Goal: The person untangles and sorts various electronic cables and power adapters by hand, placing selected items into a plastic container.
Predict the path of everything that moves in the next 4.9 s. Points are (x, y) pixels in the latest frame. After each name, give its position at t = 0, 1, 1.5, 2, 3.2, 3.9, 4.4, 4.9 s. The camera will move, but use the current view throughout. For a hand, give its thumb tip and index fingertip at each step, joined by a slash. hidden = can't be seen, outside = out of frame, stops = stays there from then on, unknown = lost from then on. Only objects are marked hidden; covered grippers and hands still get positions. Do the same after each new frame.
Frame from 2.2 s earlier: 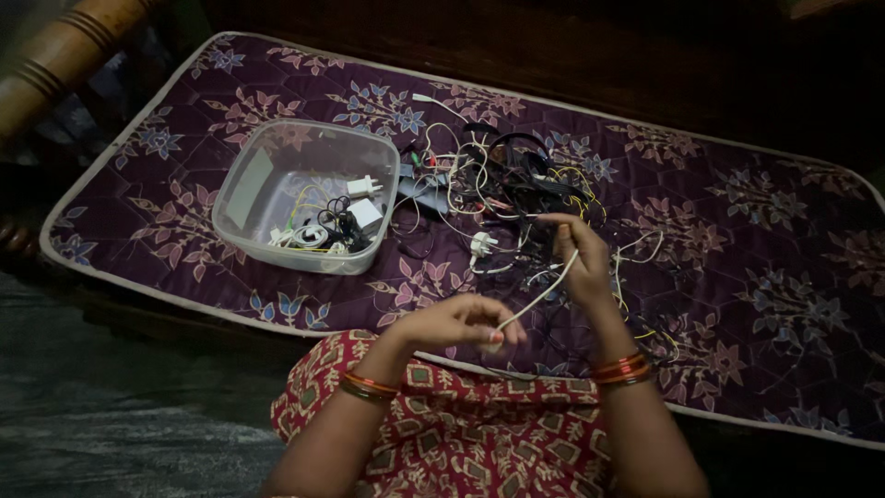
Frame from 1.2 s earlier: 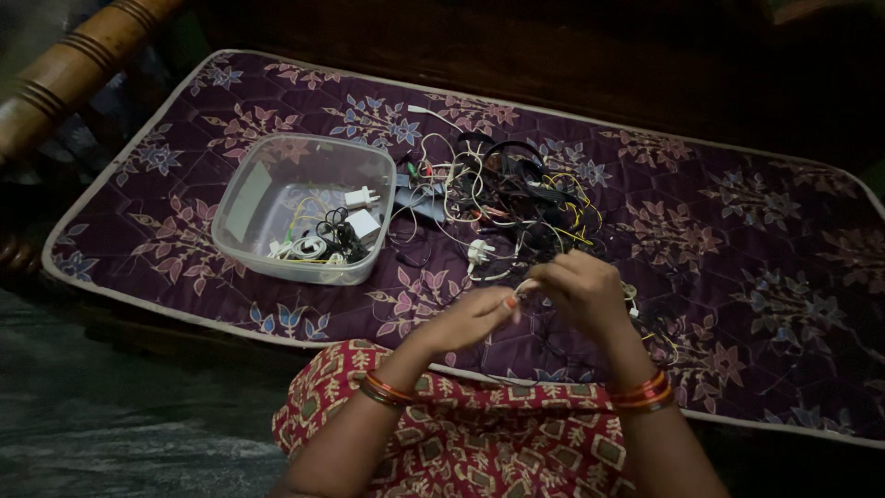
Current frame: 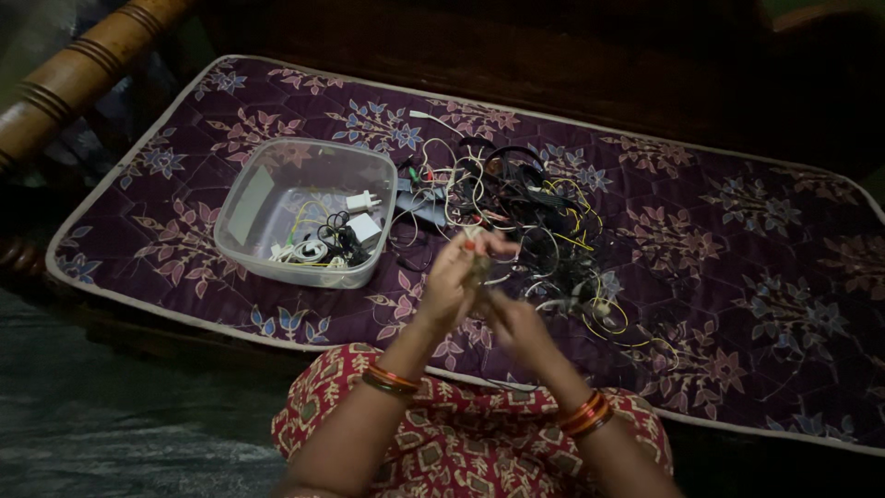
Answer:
white charging cable: (477, 263) (475, 262) (507, 250) (429, 236) (476, 259) (505, 296) (502, 288) (503, 279)
left hand: (473, 239)/(489, 250) (468, 238)/(474, 239) (484, 243)/(498, 268) (402, 194)/(418, 188) (472, 248)/(486, 258) (510, 305)/(520, 306) (511, 299)/(513, 295) (497, 276)/(509, 277)
right hand: (488, 311)/(480, 312) (506, 294)/(504, 286) (534, 260)/(538, 250) (508, 316)/(510, 325) (482, 299)/(479, 286) (510, 280)/(492, 268) (507, 285)/(500, 269) (523, 270)/(515, 261)

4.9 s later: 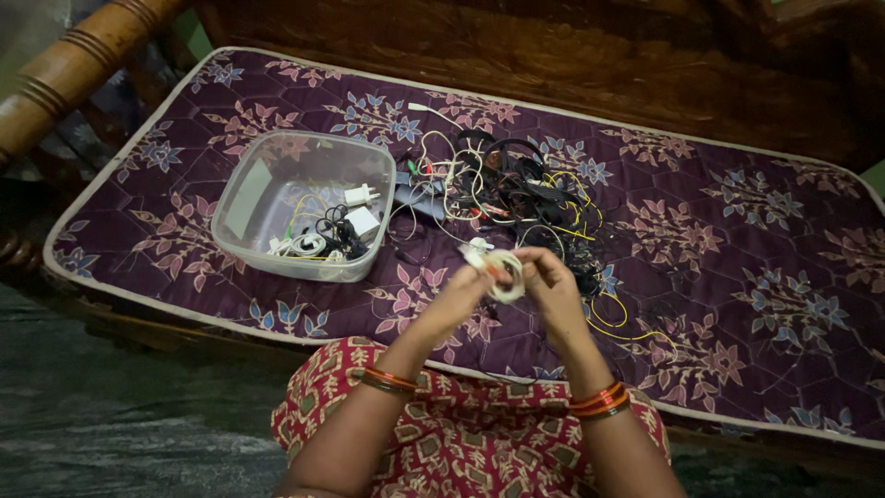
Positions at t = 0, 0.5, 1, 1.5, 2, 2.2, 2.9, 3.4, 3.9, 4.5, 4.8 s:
white charging cable: (502, 274) (493, 251) (489, 255) (500, 266) (483, 263) (484, 258) (497, 265) (483, 261) (493, 259) (487, 262) (487, 265)
left hand: (496, 272)/(509, 272) (476, 247)/(502, 254) (488, 264)/(489, 253) (495, 280)/(495, 265) (476, 268)/(472, 264) (485, 265)/(483, 258) (486, 271)/(489, 260) (484, 268)/(481, 255) (492, 276)/(484, 266) (488, 270)/(483, 269) (487, 271)/(473, 266)
right hand: (523, 265)/(514, 256) (488, 274)/(491, 287) (511, 281)/(516, 282) (508, 271)/(503, 259) (487, 284)/(495, 263) (498, 277)/(496, 258) (504, 276)/(502, 261) (502, 289)/(499, 262) (500, 275)/(501, 265) (496, 276)/(504, 261) (493, 279)/(501, 263)

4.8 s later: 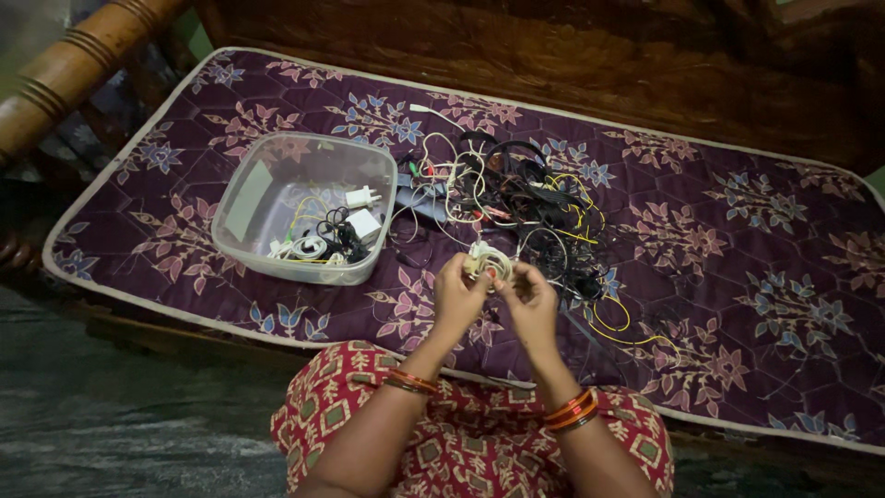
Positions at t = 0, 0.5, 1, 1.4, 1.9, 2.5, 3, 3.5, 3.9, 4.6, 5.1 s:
white charging cable: (491, 266) (492, 265) (351, 222) (298, 226) (275, 223) stops
thin black cable: hidden hidden hidden hidden (542, 312) (514, 249) (518, 213) (503, 200) (435, 208) (512, 234) (450, 224)
left hand: (491, 271)/(477, 267) (486, 267)/(471, 268) (360, 227)/(346, 226) (315, 229)/(301, 225) (461, 294)/(455, 284) (421, 210)/(438, 211) (425, 210)/(442, 209) (427, 199)/(444, 192) (338, 171)/(349, 174) (512, 268)/(500, 213) (478, 234)/(486, 232)
right hand: (497, 279)/(505, 264) (493, 280)/(503, 265) (500, 272)/(518, 245) (542, 282)/(554, 264) (548, 350)/(568, 311) (578, 256)/(571, 256) (605, 252)/(630, 226) (588, 190)/(605, 189) (519, 272)/(517, 265) (548, 203)/(524, 220) (502, 303)/(486, 240)

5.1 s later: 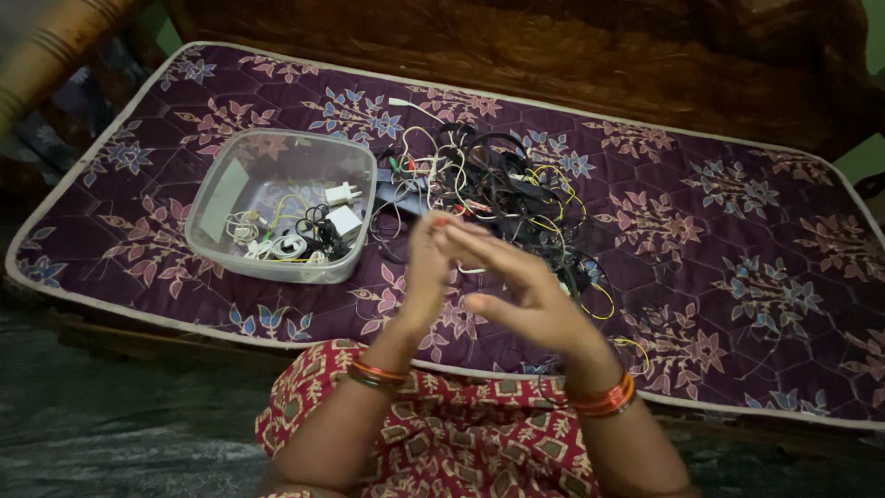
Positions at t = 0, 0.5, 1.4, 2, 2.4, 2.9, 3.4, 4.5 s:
thin black cable: (422, 221) (344, 206) (407, 208) (437, 232) (442, 266) (524, 268) (484, 252) (518, 314)
left hand: (453, 231)/(460, 228) (314, 184)/(336, 189) (412, 208)/(429, 209) (450, 240)/(465, 228) (461, 264)/(456, 255) (404, 250)/(407, 248) (398, 220)/(412, 230) (514, 344)/(531, 328)
right hand: (473, 302)/(457, 238) (563, 252)/(569, 249) (731, 19)/(752, 34) (479, 266)/(469, 202) (470, 270)/(470, 246) (660, 204)/(643, 211) (586, 278)/(590, 225) (495, 250)/(482, 253)

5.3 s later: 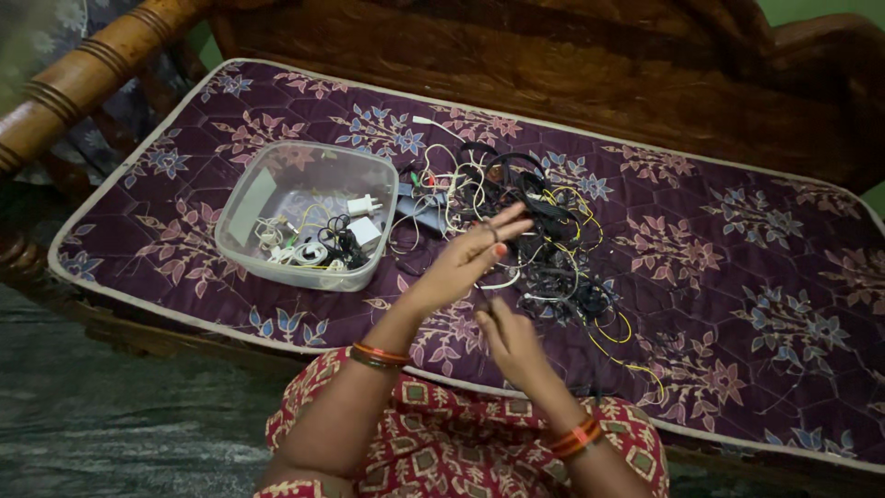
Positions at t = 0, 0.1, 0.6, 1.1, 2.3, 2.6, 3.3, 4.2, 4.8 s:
thin black cable: (491, 263) (491, 267) (534, 294) (422, 232) (517, 322) (512, 282) (526, 310) (556, 317) (459, 262)
left hand: (505, 247)/(529, 230) (505, 261)/(516, 252) (523, 317)/(502, 340) (398, 195)/(415, 216) (471, 269)/(473, 294) (465, 264)/(469, 285) (523, 331)/(518, 351) (512, 356)/(492, 377) (466, 259)/(471, 273)
right hand: (479, 314)/(486, 316) (497, 315)/(499, 309) (558, 256)/(570, 246) (514, 306)/(509, 311) (552, 298)/(513, 280) (548, 295)/(546, 285) (552, 291)/(542, 287) (646, 267)/(639, 252) (500, 335)/(491, 342)

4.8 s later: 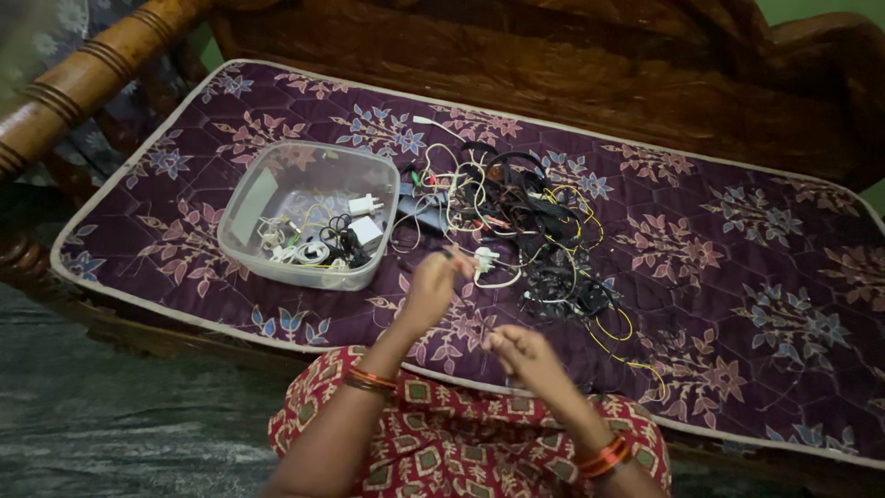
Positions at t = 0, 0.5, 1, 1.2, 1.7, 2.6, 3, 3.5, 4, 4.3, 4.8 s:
thin black cable: (454, 263) (511, 316) (495, 303) (434, 266) (430, 258) (471, 276) (517, 332) (452, 245) (531, 312) (444, 230) (522, 310)
left hand: (460, 259)/(466, 273) (493, 331)/(473, 344) (477, 308)/(461, 338) (405, 238)/(400, 250) (449, 267)/(445, 273) (486, 301)/(479, 298) (515, 330)/(506, 353) (473, 257)/(478, 264) (517, 321)/(513, 340) (468, 236)/(480, 249) (520, 311)/(517, 339)
right hand: (496, 335)/(486, 342) (600, 287)/(590, 278) (525, 274)/(505, 286) (500, 306)/(495, 320) (577, 303)/(565, 303) (502, 324)/(505, 315) (534, 288)/(536, 289) (490, 326)/(496, 332) (537, 296)/(531, 297) (487, 334)/(488, 340) (554, 288)/(545, 285)

